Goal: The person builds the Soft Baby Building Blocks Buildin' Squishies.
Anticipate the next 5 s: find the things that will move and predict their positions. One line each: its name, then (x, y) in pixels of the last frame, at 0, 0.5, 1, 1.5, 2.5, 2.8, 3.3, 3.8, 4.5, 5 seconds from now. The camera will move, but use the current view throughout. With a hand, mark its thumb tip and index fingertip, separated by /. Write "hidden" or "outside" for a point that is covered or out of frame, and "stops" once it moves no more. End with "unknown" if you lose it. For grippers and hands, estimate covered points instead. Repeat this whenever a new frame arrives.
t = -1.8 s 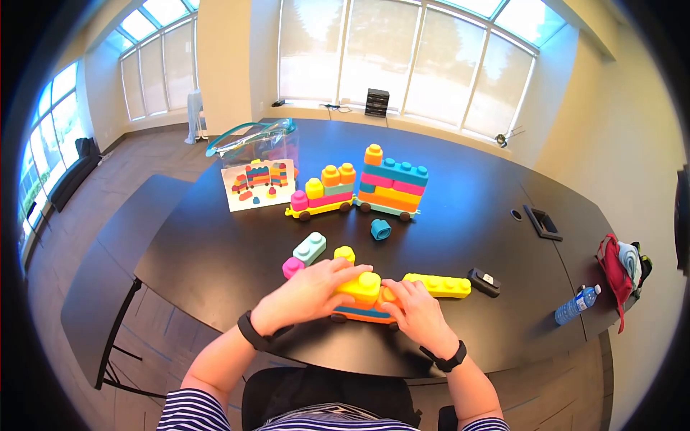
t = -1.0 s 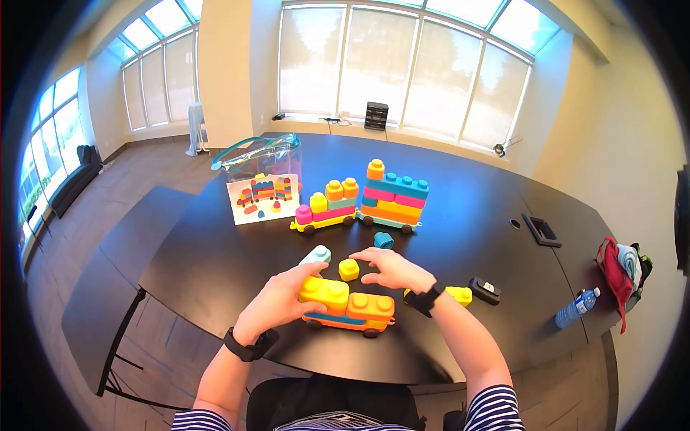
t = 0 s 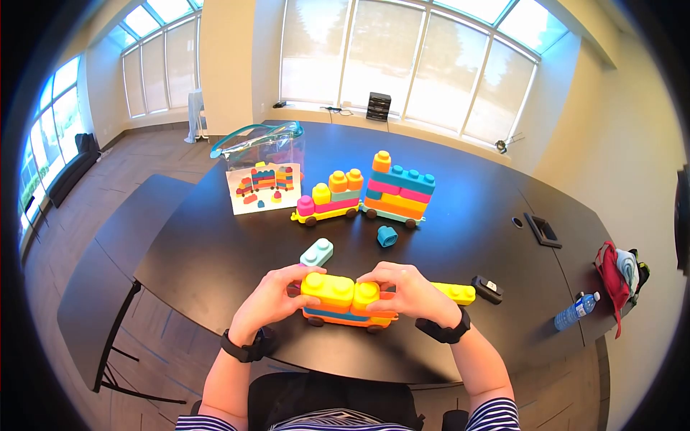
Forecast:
orange toy wagon with stacked blocks: (350, 314) (351, 315) (351, 313) (352, 315) (352, 316) (352, 316) (355, 317) (366, 318) (368, 316) (375, 316)
yellow two-stud block: (327, 289) (328, 289) (328, 289) (329, 289) (331, 290) (331, 291) (333, 290) (344, 295) (349, 298) (358, 300)
yellow single-stud block: (367, 295) (375, 298) (375, 298) (375, 298) (375, 298) (375, 298) (375, 298) (375, 298) (389, 303) (400, 304)
teal single-stud block: (387, 236) (387, 236) (384, 236) (393, 241) (398, 298) (399, 298) (406, 304) (406, 304) (409, 306) (418, 306)
long yellow block: (450, 292) (450, 292) (450, 292) (450, 292) (450, 292) (450, 292) (436, 293) (380, 279) (377, 282) (386, 283)
right hand: (368, 308)/(359, 280) (382, 272)/(371, 252) (383, 250)/(381, 227) (387, 251)/(390, 230) (391, 309)/(394, 283) (391, 312)/(392, 279) (450, 306)/(450, 282) (396, 289)/(393, 258) (397, 292)/(390, 267) (402, 293)/(399, 269)

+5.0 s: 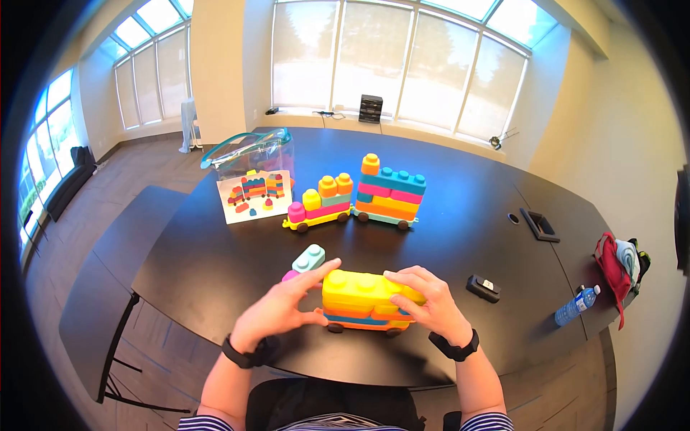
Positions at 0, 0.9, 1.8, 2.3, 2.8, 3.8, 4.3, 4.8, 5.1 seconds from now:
orange toy wagon with stacked blocks: (365, 321) (375, 322) (377, 323) (374, 323) (371, 324) (373, 323) (378, 321) (420, 269) (444, 251)
yellow two-stud block: (347, 306) (358, 307) (354, 306) (352, 306) (350, 307) (358, 308) (388, 277) (408, 254) (436, 233)
yellow single-stud block: (385, 309) (403, 316) (402, 312) (400, 320) (397, 322) (397, 316) (399, 316) (446, 253) (467, 235)
teal single-stud block: (404, 311) (422, 318) (421, 315) (421, 321) (418, 322) (419, 317) (420, 315) (461, 251) (480, 240)
long yellow block: (372, 289) (407, 304) (420, 307) (407, 317) (401, 325) (411, 316) (408, 318) (440, 241) (462, 218)
pale mint two-stud block: (309, 259) (377, 249) (388, 281) (387, 279) (383, 279) (381, 279) (384, 278) (439, 226) (463, 213)
pink single-stud block: (290, 277) (290, 277) (290, 277) (293, 276) (296, 275) (432, 283) (431, 283) (474, 225) (493, 216)
left hand: (328, 322)/(337, 261) (361, 265)/(380, 222) (371, 303)/(403, 268) (353, 280)/(355, 235) (298, 287)/(302, 263) (355, 303)/(358, 266) (361, 311)/(361, 263) (374, 228)/(374, 181) (408, 199)/(416, 165)
right hand: (392, 297)/(387, 273) (399, 300)/(418, 248) (395, 299)/(401, 259) (397, 296)/(401, 262) (395, 297)/(401, 256) (412, 296)/(418, 263) (407, 304)/(416, 264) (456, 249)/(461, 220) (475, 236)/(484, 215)

